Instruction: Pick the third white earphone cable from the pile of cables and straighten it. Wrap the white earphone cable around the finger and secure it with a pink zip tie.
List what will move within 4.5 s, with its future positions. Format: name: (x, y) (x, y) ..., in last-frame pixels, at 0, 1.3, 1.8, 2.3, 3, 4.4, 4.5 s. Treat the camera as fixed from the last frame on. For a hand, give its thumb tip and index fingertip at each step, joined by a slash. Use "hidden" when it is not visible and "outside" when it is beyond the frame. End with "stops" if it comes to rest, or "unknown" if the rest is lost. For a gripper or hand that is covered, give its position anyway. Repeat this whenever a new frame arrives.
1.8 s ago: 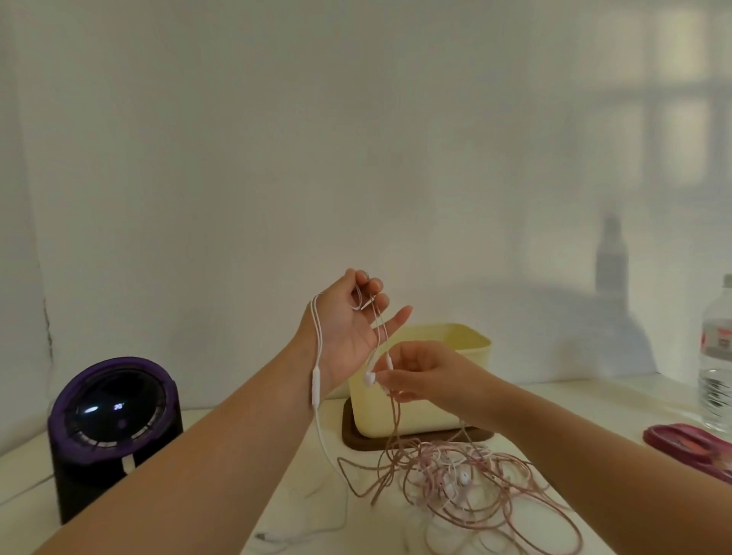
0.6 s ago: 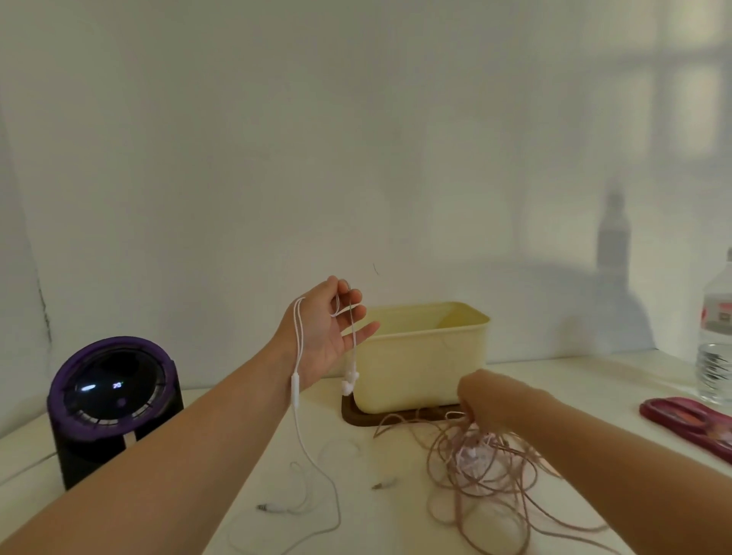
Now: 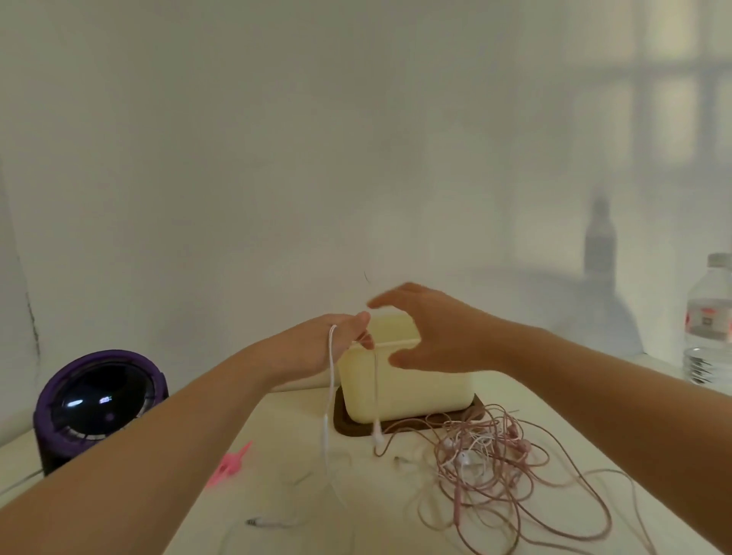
white wired earphones: (332, 360) (361, 294) (327, 310) (311, 328) (281, 314) (327, 364) (309, 341)
left hand: (373, 305)/(381, 347) (362, 269)/(391, 298) (334, 275)/(343, 289) (325, 287)/(339, 295) (276, 284)/(292, 275) (334, 328)/(362, 344) (314, 301)/(339, 311)
right hand: (383, 354)/(362, 296) (369, 214)/(356, 228) (424, 288)/(412, 301) (339, 272)/(319, 299) (295, 341)/(283, 368) (332, 319)/(342, 344) (328, 331)/(339, 358)

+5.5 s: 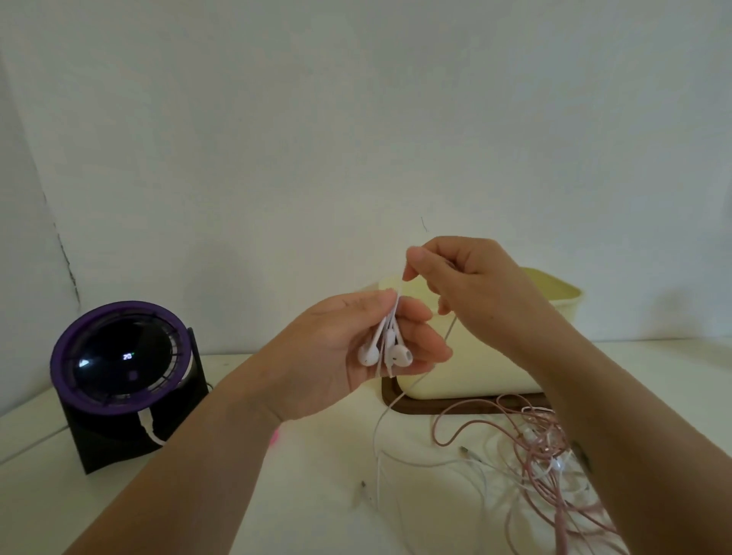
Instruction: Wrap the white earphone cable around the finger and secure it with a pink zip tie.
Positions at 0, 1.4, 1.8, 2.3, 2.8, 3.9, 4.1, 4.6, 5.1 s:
white wired earphones: (388, 340) (366, 332) (342, 279) (368, 310) (371, 339) (355, 352) (355, 349) (368, 314) (380, 325)
left hand: (391, 288)/(431, 318) (368, 290)/(403, 313) (326, 239)/(373, 226) (359, 264)/(415, 280) (386, 286)/(419, 338) (389, 319)/(361, 362) (389, 315)/(363, 357) (362, 258)/(346, 315) (374, 269)/(363, 322)
right hand: (405, 246)/(403, 284) (384, 263)/(387, 309) (372, 323)/(375, 364) (398, 278)/(400, 317) (391, 279)/(391, 315) (374, 336)/(348, 327) (372, 328)/(359, 342) (375, 299)/(363, 294) (392, 317)/(386, 307)

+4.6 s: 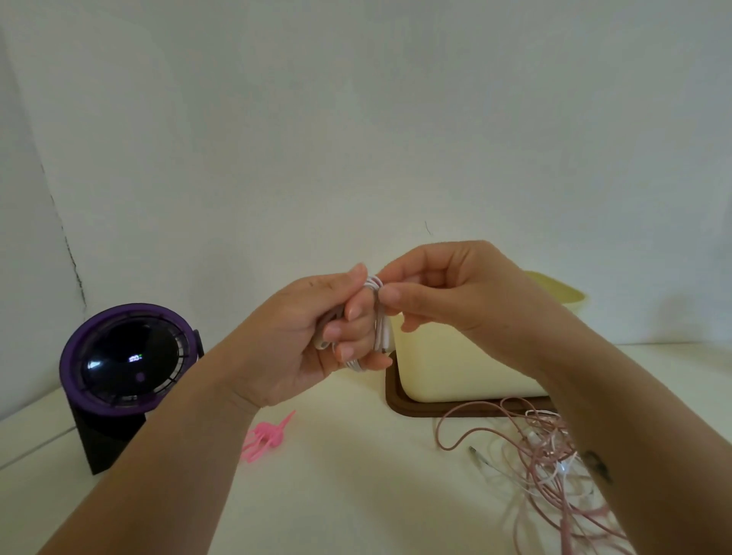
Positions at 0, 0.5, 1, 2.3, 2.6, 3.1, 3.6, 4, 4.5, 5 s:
white wired earphones: (375, 318) (387, 329) (392, 334) (395, 310) (385, 313) (385, 316) (390, 308) (386, 332) (401, 318) (333, 352)
left hand: (370, 262)/(354, 319) (381, 274)/(371, 326) (395, 279)/(375, 330) (389, 282)/(412, 296) (377, 274)/(408, 295) (387, 289)/(420, 305) (403, 291)/(437, 281) (392, 299)/(429, 312) (412, 320)/(424, 300) (334, 354)/(319, 359)
right hand: (383, 303)/(370, 299) (399, 321)/(393, 311) (387, 326)/(386, 324) (395, 293)/(402, 307) (375, 299)/(378, 314) (386, 300)/(394, 310) (394, 313)/(389, 291) (394, 319)/(393, 317) (397, 317)/(397, 316) (323, 359)/(320, 356)

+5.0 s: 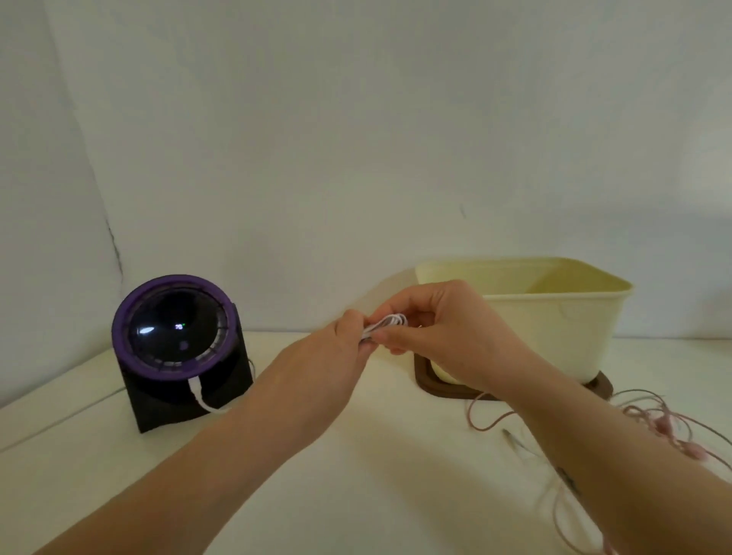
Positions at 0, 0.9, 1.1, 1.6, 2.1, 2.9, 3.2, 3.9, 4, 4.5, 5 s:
white wired earphones: (380, 327) (285, 363) (285, 367) (287, 367) (264, 310) (485, 185) (497, 195) (469, 194) (456, 219) (496, 287) (502, 284)
pink cable tie: hidden (302, 404) (298, 410) (303, 405) (340, 359) (512, 243) (527, 252) (502, 262) (508, 265) (505, 299) (505, 307)
left hand: (379, 330)/(363, 334) (293, 371)/(281, 396) (295, 370)/(282, 397) (295, 372)/(283, 399) (275, 318)/(280, 340) (500, 187)/(511, 224) (513, 198)/(516, 244) (479, 202)/(485, 238) (464, 223)/(468, 257) (504, 291)/(505, 315) (507, 295)/(521, 316)
right hand: (371, 333)/(369, 330) (303, 399)/(311, 409) (290, 412)/(306, 417) (305, 399)/(308, 412) (334, 351)/(330, 353) (510, 227)/(500, 231) (511, 231)/(495, 232) (506, 234)/(503, 229) (513, 230)/(513, 223) (472, 263)/(467, 260) (474, 274)/(480, 273)

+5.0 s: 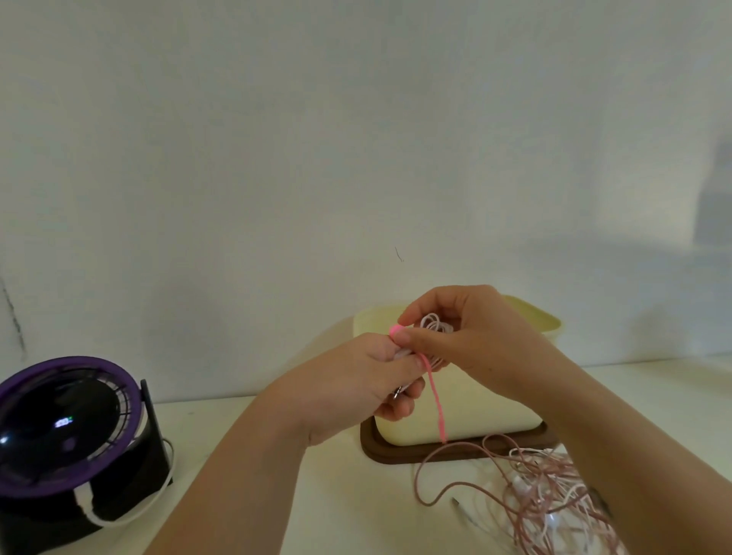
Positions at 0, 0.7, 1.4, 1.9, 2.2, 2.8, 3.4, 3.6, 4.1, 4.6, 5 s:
white wired earphones: (421, 343) (423, 335) (415, 305) (452, 352) (447, 359) (394, 322) (391, 308) (393, 313) (402, 304) (394, 307) (390, 304)
pink cable tie: (427, 368) (428, 353) (417, 351) (439, 346) (432, 351) (404, 340) (402, 316) (402, 324) (411, 303) (415, 309) (409, 303)
left hand: (427, 355)/(442, 379) (415, 302)/(447, 327) (390, 274)/(399, 302) (453, 323)/(438, 357) (432, 322)/(428, 352) (389, 321)/(403, 329) (403, 283)/(426, 300) (419, 309)/(432, 301) (396, 277)/(436, 288) (415, 289)/(435, 298) (402, 284)/(426, 301)
right hand: (391, 335)/(399, 332) (402, 315)/(426, 313) (381, 355)/(388, 319) (441, 370)/(427, 370) (426, 337)/(422, 343) (380, 336)/(372, 338) (403, 314)/(410, 315) (407, 328)/(404, 326) (408, 309)/(414, 310) (401, 312)/(408, 322) (417, 304)/(412, 310)

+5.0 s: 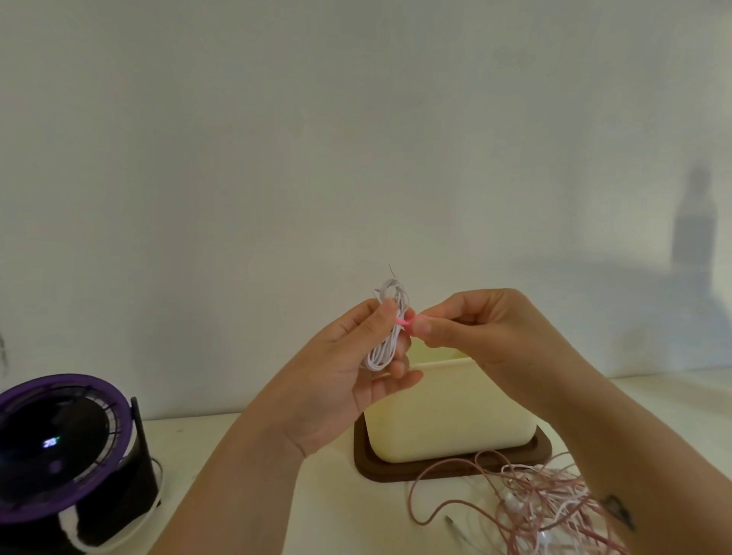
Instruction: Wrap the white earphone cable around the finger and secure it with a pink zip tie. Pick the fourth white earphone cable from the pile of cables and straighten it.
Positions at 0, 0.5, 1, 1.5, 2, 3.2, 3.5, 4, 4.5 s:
white wired earphones: (388, 325) (393, 320) (406, 317) (405, 325) (399, 336) (424, 334) (422, 326) hidden hidden
tangled pile of pink and white cables: (546, 510) (546, 510) (546, 510) (546, 510) (546, 510) (546, 510) (546, 510) (546, 510) outside
pink cable tie: (406, 324) (411, 321) (421, 309) (426, 306) (416, 320) (430, 357) (438, 338) hidden hidden
left hand: (399, 306)/(421, 322) (406, 303)/(424, 310) (426, 285)/(437, 300) (414, 311)/(438, 308) (413, 310)/(434, 326) (436, 334)/(428, 338) (440, 327)/(423, 312) (414, 379)/(410, 344) outside/(555, 503)
right hand: (414, 326)/(408, 330) (411, 328)/(414, 332) (423, 318)/(419, 314) (419, 313)/(411, 311) (418, 315)/(399, 317) (434, 329)/(425, 321) (440, 314)/(443, 311) (449, 339)/(434, 316) (530, 464)/(527, 476)

